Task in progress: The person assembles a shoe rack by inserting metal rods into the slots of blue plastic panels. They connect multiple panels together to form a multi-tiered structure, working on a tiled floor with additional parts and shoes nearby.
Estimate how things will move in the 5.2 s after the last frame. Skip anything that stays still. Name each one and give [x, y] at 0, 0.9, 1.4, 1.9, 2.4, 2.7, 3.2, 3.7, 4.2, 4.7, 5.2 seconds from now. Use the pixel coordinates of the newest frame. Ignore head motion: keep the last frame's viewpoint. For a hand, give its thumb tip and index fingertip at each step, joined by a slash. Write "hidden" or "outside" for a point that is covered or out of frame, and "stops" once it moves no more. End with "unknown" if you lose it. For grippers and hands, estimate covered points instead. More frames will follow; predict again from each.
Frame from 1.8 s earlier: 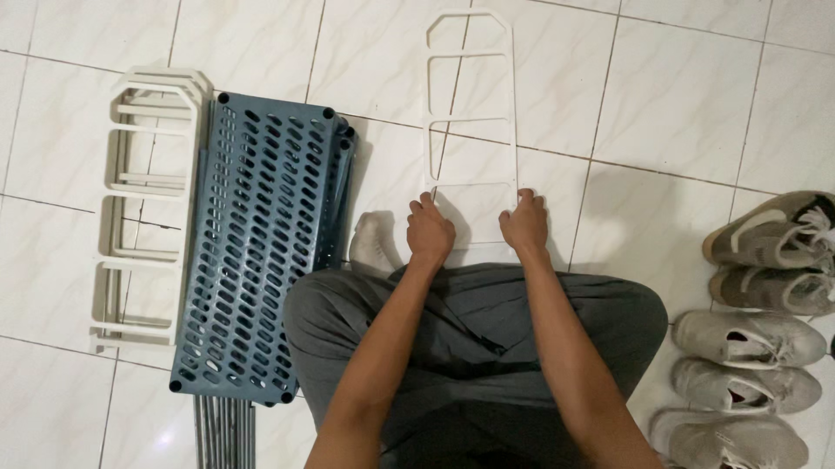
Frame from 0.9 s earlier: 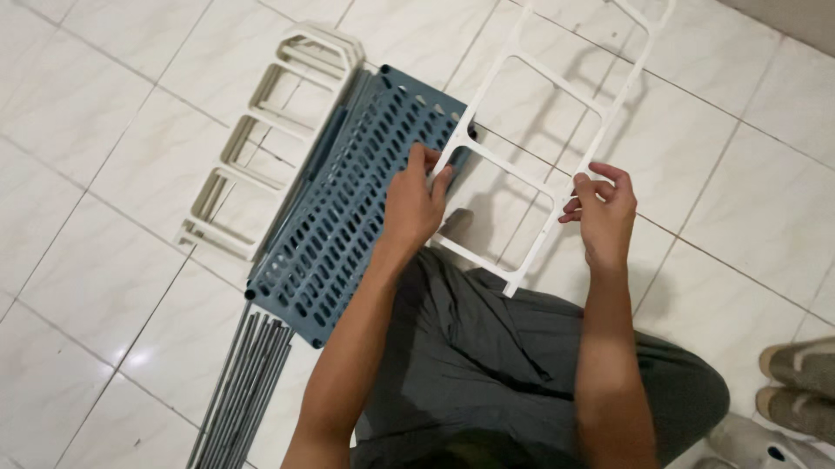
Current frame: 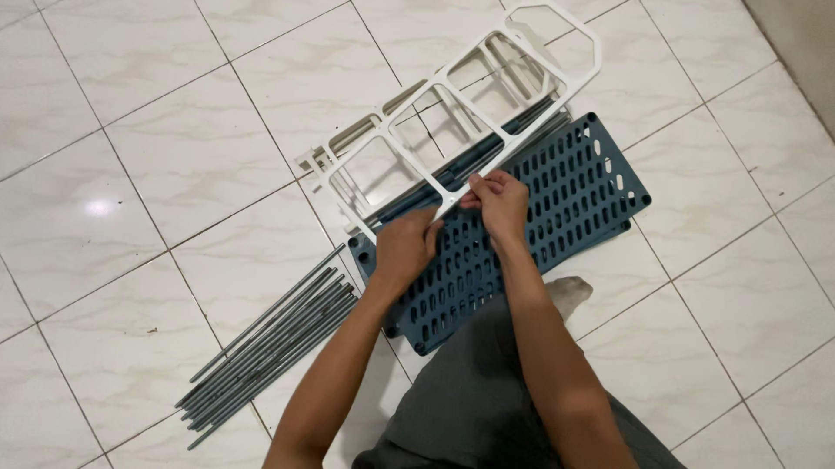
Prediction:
white plastic side frame: [457, 124] [474, 122] [403, 139] [230, 234] [243, 262] [241, 266] [239, 272] [252, 192] stops
left hand: [440, 223]/[437, 210] [434, 199]/[435, 198] [355, 216]/[360, 207] [222, 316]/[214, 304] [247, 319]/[241, 316] [243, 323]/[237, 318] [240, 330]/[227, 325] [285, 314]/[266, 295] [410, 282]/[395, 254] [473, 250]/[461, 216] [510, 212]/[506, 178]
right hand: [473, 174]/[473, 180] [488, 162]/[488, 169] [429, 182]/[418, 175] [292, 261]/[278, 259] [290, 291]/[279, 287] [294, 292]/[269, 285] [316, 286]/[302, 273] [306, 291]/[297, 275] [470, 237]/[469, 212] [631, 197]/[636, 174] [621, 169]/[625, 142]

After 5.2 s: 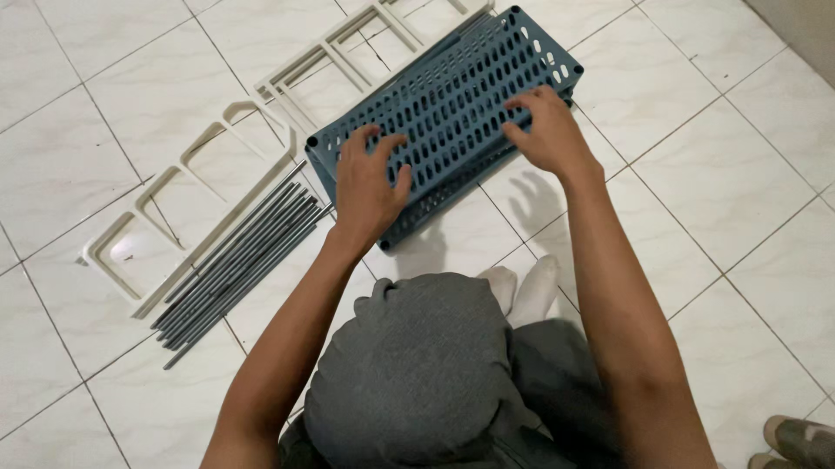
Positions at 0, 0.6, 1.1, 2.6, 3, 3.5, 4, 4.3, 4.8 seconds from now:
blue perforated panel with feet: [444, 124] [444, 124] [418, 149] [438, 204] [438, 210] [472, 185] [505, 236] [494, 214] [480, 216]
left hand: [408, 172]/[400, 141] [417, 185]/[405, 150] [325, 214]/[292, 219] [337, 248]/[318, 241] [346, 255]/[311, 245] [308, 211]/[311, 229] [339, 240]/[343, 267] [328, 226]/[338, 242] [435, 190]/[409, 180]
right hand: [505, 130]/[508, 106] [517, 102]/[539, 58] [515, 119]/[536, 112] [538, 190]/[558, 189] [536, 192]/[555, 165] [594, 134]/[601, 141] [668, 175]/[642, 196] [634, 154]/[625, 176] [596, 150]/[591, 183]

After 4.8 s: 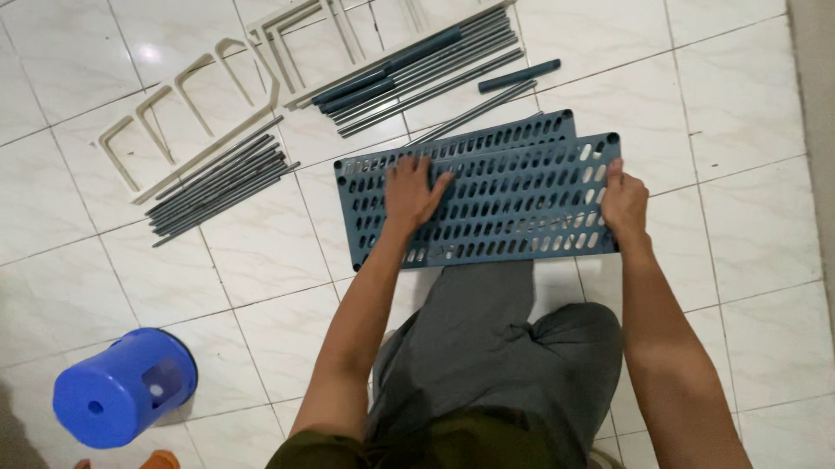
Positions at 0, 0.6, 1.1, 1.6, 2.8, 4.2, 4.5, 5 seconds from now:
blue perforated panel with feet: [489, 205] [517, 225] [688, 283] [701, 284] [679, 272] stops
blue perforated panel: [450, 176] [450, 176] [450, 176] [450, 176] [450, 176] [477, 185] [474, 177] [474, 171]
left hand: [447, 176]/[426, 160] [515, 176]/[479, 177] [690, 298]/[672, 264] [668, 300]/[667, 300] [567, 257]/[577, 241] [457, 256]/[457, 250] [452, 265]/[449, 261] [438, 250]/[426, 218]
right hand: [616, 158]/[607, 188] [657, 185]/[704, 155] [718, 321]/[739, 310] [690, 329]/[703, 333] [609, 268]/[625, 259] [561, 224]/[564, 211] [561, 213]/[566, 200] [559, 216]/[564, 205]

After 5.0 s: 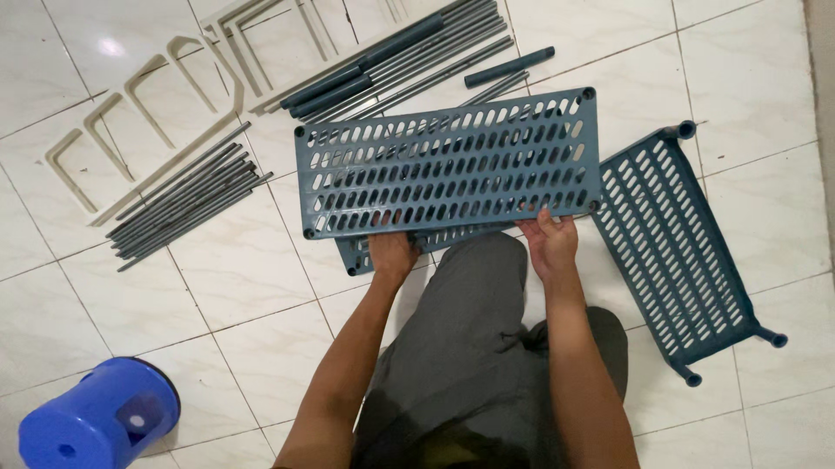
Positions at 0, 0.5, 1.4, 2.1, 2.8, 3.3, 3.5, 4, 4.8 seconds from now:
blue perforated panel with feet: [672, 248] [672, 248] [672, 248] [672, 248] [672, 248] [672, 248] [672, 248] [672, 248] [704, 266]
blue perforated panel: [447, 163] [463, 162] [468, 162] [462, 172] stops
bundle of blue plastic tubes: hidden [423, 231] [442, 257] [554, 207] [644, 259] [649, 236] [643, 227] [670, 220] hidden
blue plastic tube: hidden hidden hidden hidden hidden hidden hidden [698, 219] [768, 170]
left hand: [419, 243]/[403, 210] [418, 245]/[407, 205] [439, 282]/[431, 240] [567, 223]/[556, 209] [673, 246]/[664, 233] [660, 230]/[649, 223] [656, 221]/[634, 206] [672, 200]/[664, 171] [703, 142]/[705, 123]
right hand: [543, 207]/[549, 193] [551, 213]/[556, 201] [550, 213]/[557, 198] [564, 216]/[562, 221] [661, 256]/[664, 239] [654, 236]/[669, 229] [651, 230]/[667, 221] [689, 225]/[712, 214] [759, 151]/[756, 142]

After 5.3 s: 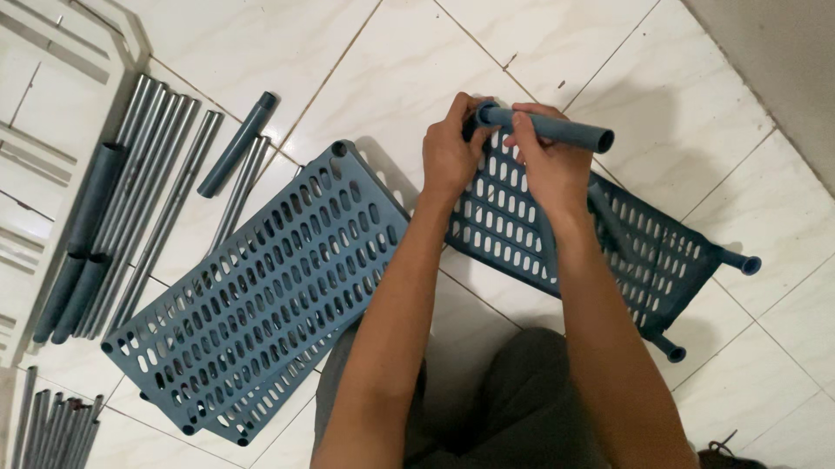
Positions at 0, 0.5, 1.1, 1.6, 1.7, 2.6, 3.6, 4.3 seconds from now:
blue perforated panel with feet: [581, 224] [577, 222] [574, 220] [572, 224] [574, 226] [574, 225] [583, 227] [595, 214]
blue plastic tube: [545, 128] [514, 110] [521, 108] [572, 152] [574, 109] [538, 109] [520, 130] [548, 109]
right hand: [517, 117]/[515, 108] [485, 112]/[492, 103] [495, 112]/[492, 95] [560, 151]/[541, 126] [565, 144]/[541, 119] [496, 115]/[504, 105] [498, 114]/[501, 136] [545, 97]/[550, 118]

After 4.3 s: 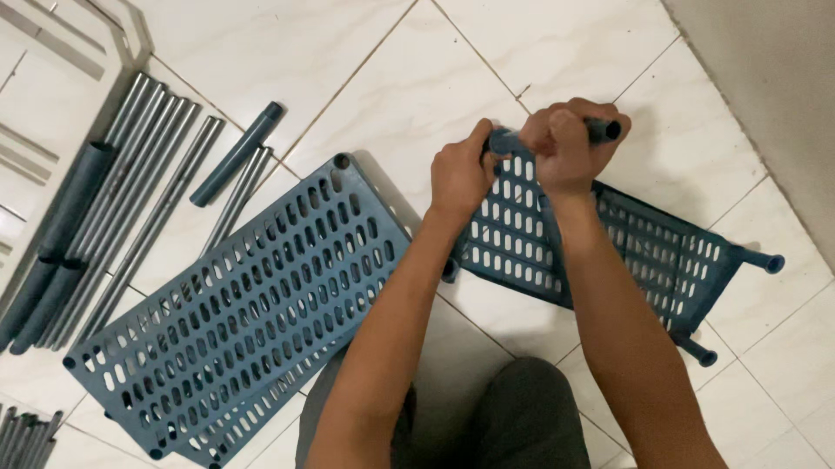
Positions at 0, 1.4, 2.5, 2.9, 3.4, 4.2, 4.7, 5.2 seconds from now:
blue perforated panel with feet: [594, 237] [594, 242] [593, 246] [588, 243] [597, 243] [589, 248] [584, 257] [584, 262]
blue plastic tube: [558, 135] [554, 177] [534, 167] [530, 148] [530, 148] [519, 156] [652, 168] [543, 164]
blue plastic tube: hidden hidden hidden hidden [465, 212] [462, 192] stops
left hand: [494, 158]/[498, 132] [493, 160]/[491, 142] [494, 162]/[493, 141] [500, 159]/[491, 140] [477, 212]/[475, 186] [486, 179]/[473, 172] [492, 176]/[479, 155] [486, 179]/[485, 158]
right hand: [557, 124]/[560, 144] [576, 203]/[562, 171] [512, 183]/[516, 175] [539, 201]/[566, 171] [568, 263]/[582, 247] [513, 184]/[551, 132] [582, 208]/[607, 160] [503, 175]/[512, 157]

